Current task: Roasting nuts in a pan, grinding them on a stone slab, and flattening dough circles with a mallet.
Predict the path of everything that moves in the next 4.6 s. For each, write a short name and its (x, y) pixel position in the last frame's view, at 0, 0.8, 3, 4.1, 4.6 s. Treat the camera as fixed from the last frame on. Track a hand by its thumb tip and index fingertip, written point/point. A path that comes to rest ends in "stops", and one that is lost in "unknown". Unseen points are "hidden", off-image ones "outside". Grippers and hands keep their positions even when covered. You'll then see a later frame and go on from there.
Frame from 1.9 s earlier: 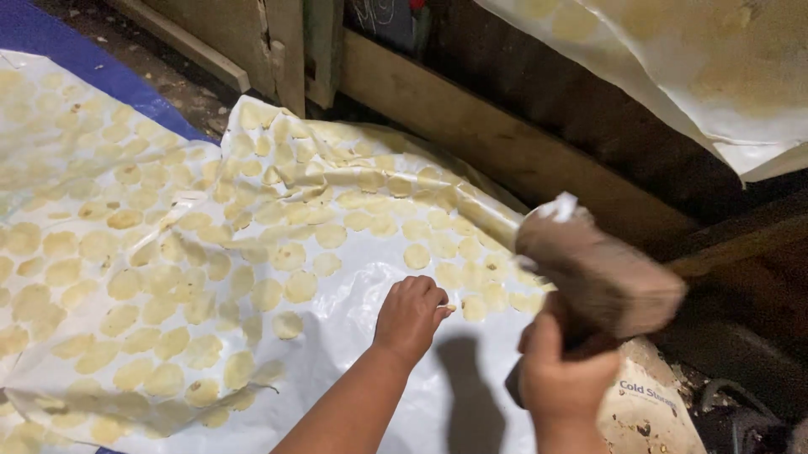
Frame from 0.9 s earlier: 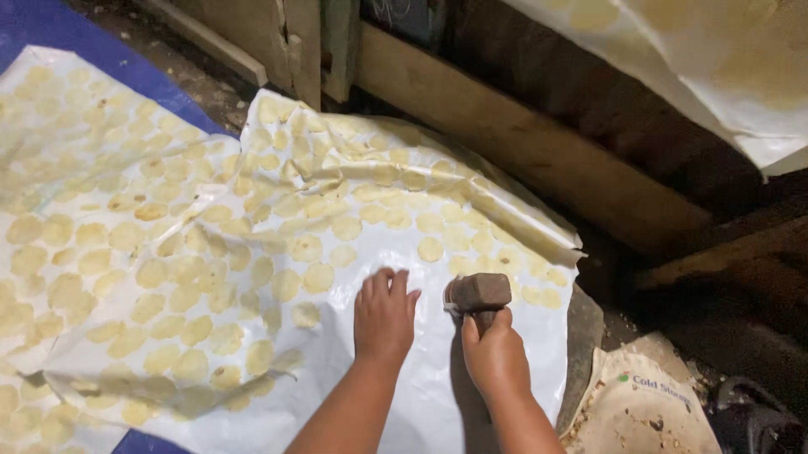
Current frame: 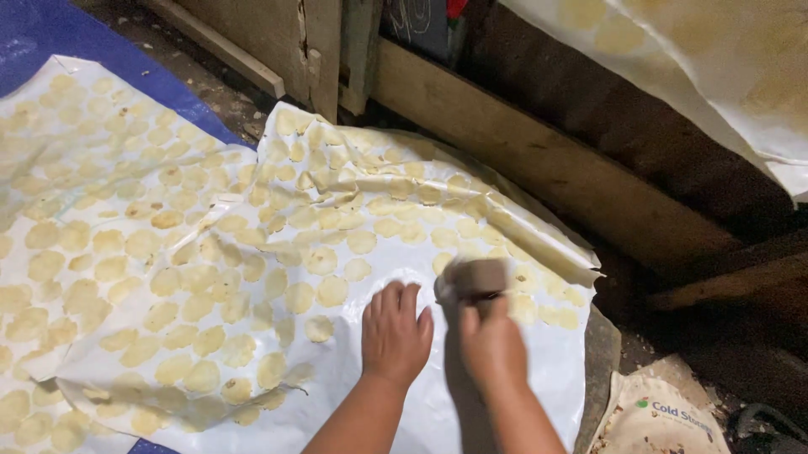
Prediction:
brown square-headed mallet: (477, 290) (463, 291) (567, 364) stops
left hand: (425, 313)/(415, 287) (409, 306)/(408, 277) unknown
right hand: (470, 313)/(490, 310) (459, 317)/(482, 315) outside outside outside

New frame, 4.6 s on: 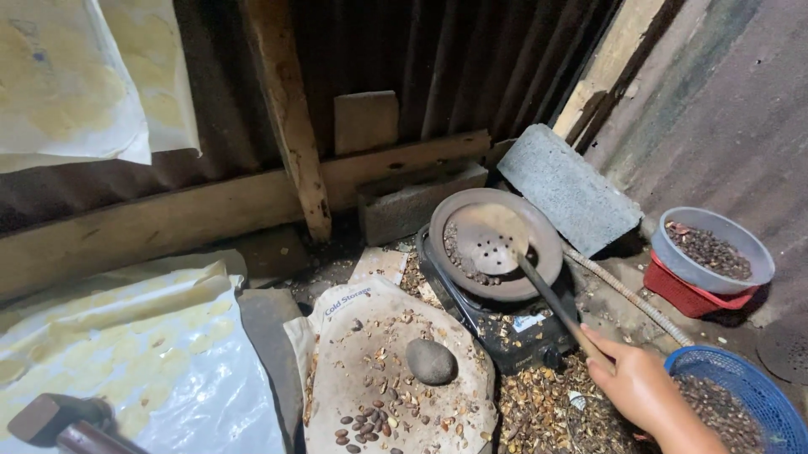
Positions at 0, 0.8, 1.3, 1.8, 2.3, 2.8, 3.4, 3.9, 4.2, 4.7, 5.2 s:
perforated ladle with wooden handle: (537, 280) (520, 290) stops
round grey stone: (431, 362) (431, 362) (431, 362) (448, 344) (405, 378) (418, 382) (411, 383) (388, 361) (388, 374) (376, 358) (381, 364)
right hand: (594, 366)/(586, 331) (502, 332)/(489, 322) (432, 404)/(430, 393) (449, 336)/(443, 329) (407, 381)/(409, 347) (415, 385)/(427, 354) (408, 389)/(412, 358) (386, 366)/(392, 340) (390, 379)/(388, 352) (375, 367)/(377, 341) (384, 371)/(381, 342)

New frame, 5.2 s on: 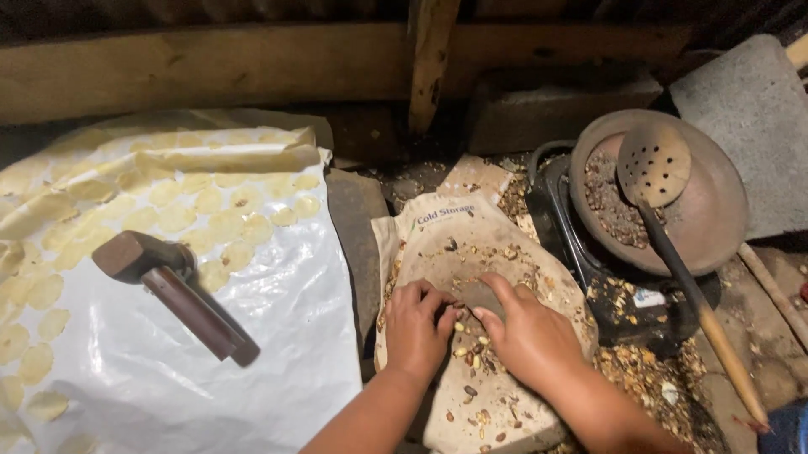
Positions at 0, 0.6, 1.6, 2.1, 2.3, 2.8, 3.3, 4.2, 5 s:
round grey stone: (482, 298) (495, 268) (486, 275) (476, 285) (478, 286) (457, 292) (471, 290) (472, 302) (540, 303)
left hand: (454, 311)/(447, 297) (433, 314)/(434, 298) (460, 310)/(453, 300) (434, 318)/(433, 299) (437, 316)/(436, 304) (443, 316)/(435, 292) (442, 316)/(436, 303) (449, 317)/(443, 309) (405, 254)/(401, 253)
right hand: (483, 306)/(484, 270) (497, 272)/(502, 235) (484, 278)/(506, 255) (477, 292)/(484, 262) (476, 293)/(483, 267) (465, 306)/(461, 272) (468, 297)/(472, 267) (469, 313)/(484, 289) (531, 331)/(530, 275)

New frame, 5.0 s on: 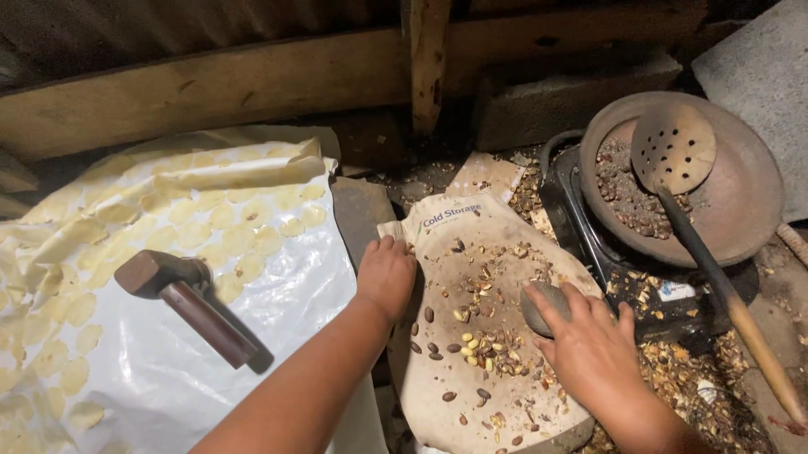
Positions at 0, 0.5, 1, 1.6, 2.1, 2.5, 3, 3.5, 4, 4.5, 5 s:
round grey stone: (545, 308) (555, 313) (555, 313) (555, 313) (555, 313) (555, 313) (563, 305) (533, 322) (555, 311) (564, 318) (564, 318)
left hand: (407, 264)/(404, 264) (383, 278)/(380, 274) (389, 324)/(383, 324) (421, 367)/(420, 386) (472, 357)/(473, 346) (486, 361)/(487, 346) (513, 321)/(507, 316) (483, 328)/(493, 319) (429, 357)/(442, 341) (449, 378)/(455, 375) (466, 371)/(476, 350)
right hand: (536, 337)/(532, 280) (408, 374)/(393, 340) (516, 320)/(513, 312) (500, 347)/(500, 332) (497, 360)/(496, 363) (500, 357)/(496, 354) (546, 318)/(553, 280) (529, 319)/(538, 299) (535, 331)/(534, 293) (491, 320)/(489, 318) (490, 327)/(470, 309)

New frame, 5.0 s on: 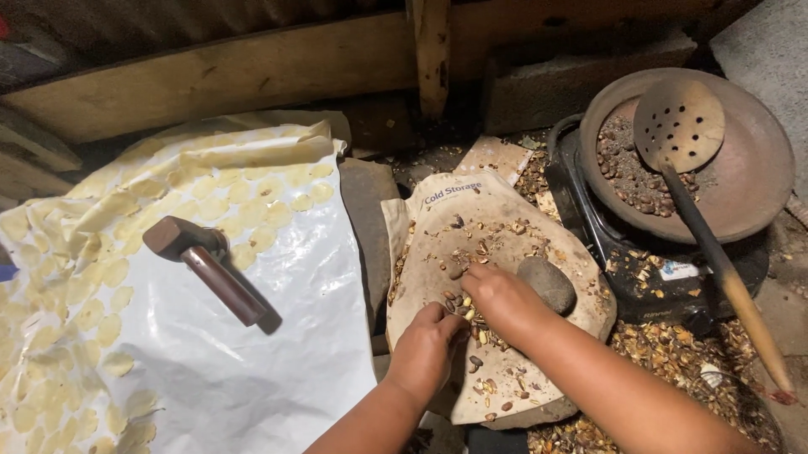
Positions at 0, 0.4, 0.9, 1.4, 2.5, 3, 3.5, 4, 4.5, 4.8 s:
brown square-headed mallet: (202, 262) (202, 262) (202, 262) (202, 262) (202, 262) (202, 262) (194, 220) (86, 155) (140, 227) (78, 173)
handful of pale shelled nut kernels: (467, 310) (468, 317) (470, 325) hidden (445, 337) (199, 257) hidden hidden hidden hidden
left hand: (454, 335)/(465, 317) (455, 327)/(464, 313) (451, 319)/(453, 308) (418, 309)/(425, 319) (435, 310)/(460, 312) (184, 237)/(205, 216) (145, 257)/(150, 242) (156, 254)/(150, 254) (123, 273)/(123, 272) (138, 267)/(135, 266)
right hand: (480, 296)/(462, 278) (480, 311)/(460, 299) (485, 335)/(485, 322) (473, 322)/(468, 314) (478, 327)/(455, 297) (272, 272)/(279, 259) (164, 233)/(193, 229) (56, 193)/(75, 179) (107, 238)/(143, 226) (58, 221)/(57, 201)

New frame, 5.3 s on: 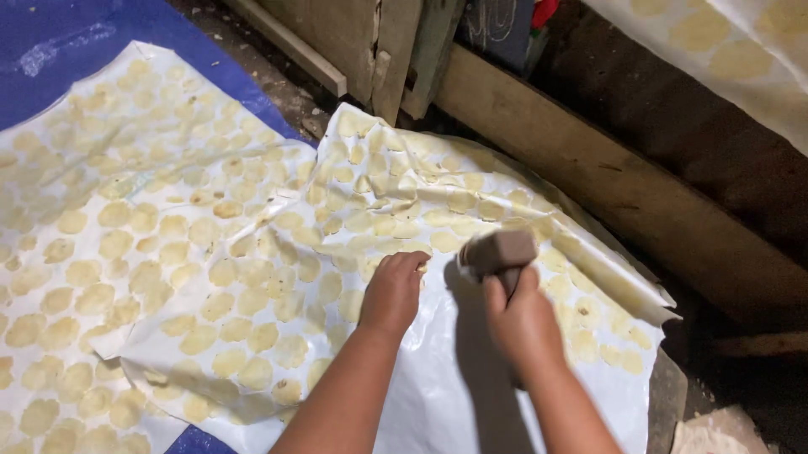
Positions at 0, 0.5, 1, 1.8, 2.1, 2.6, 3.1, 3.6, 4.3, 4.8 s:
brown square-headed mallet: (501, 267) (520, 229) (518, 362) (549, 413) (555, 415) (557, 414) (556, 379) (443, 263) (665, 322) (514, 332)
handful of pale shelled nut kernels: (422, 266) hidden hidden hidden (381, 265) (407, 295) (430, 293) hidden hidden hidden
left hand: (418, 276)/(427, 264) (424, 278)/(426, 248) (409, 272)/(406, 256) (431, 273)/(407, 283) (381, 228)/(389, 261) (406, 306)/(404, 298) (429, 303)/(425, 299) (387, 240)/(389, 234) (480, 321)/(479, 320) (447, 288)/(457, 285)
right hand: (486, 287)/(511, 291) (491, 255)/(503, 253) (501, 381)/(526, 367) (544, 442)/(579, 429) (546, 441)/(582, 430) (547, 439)/(579, 437) (550, 404)/(567, 413) (444, 282)/(466, 279) (628, 347)/(637, 344) (510, 342)/(524, 347)

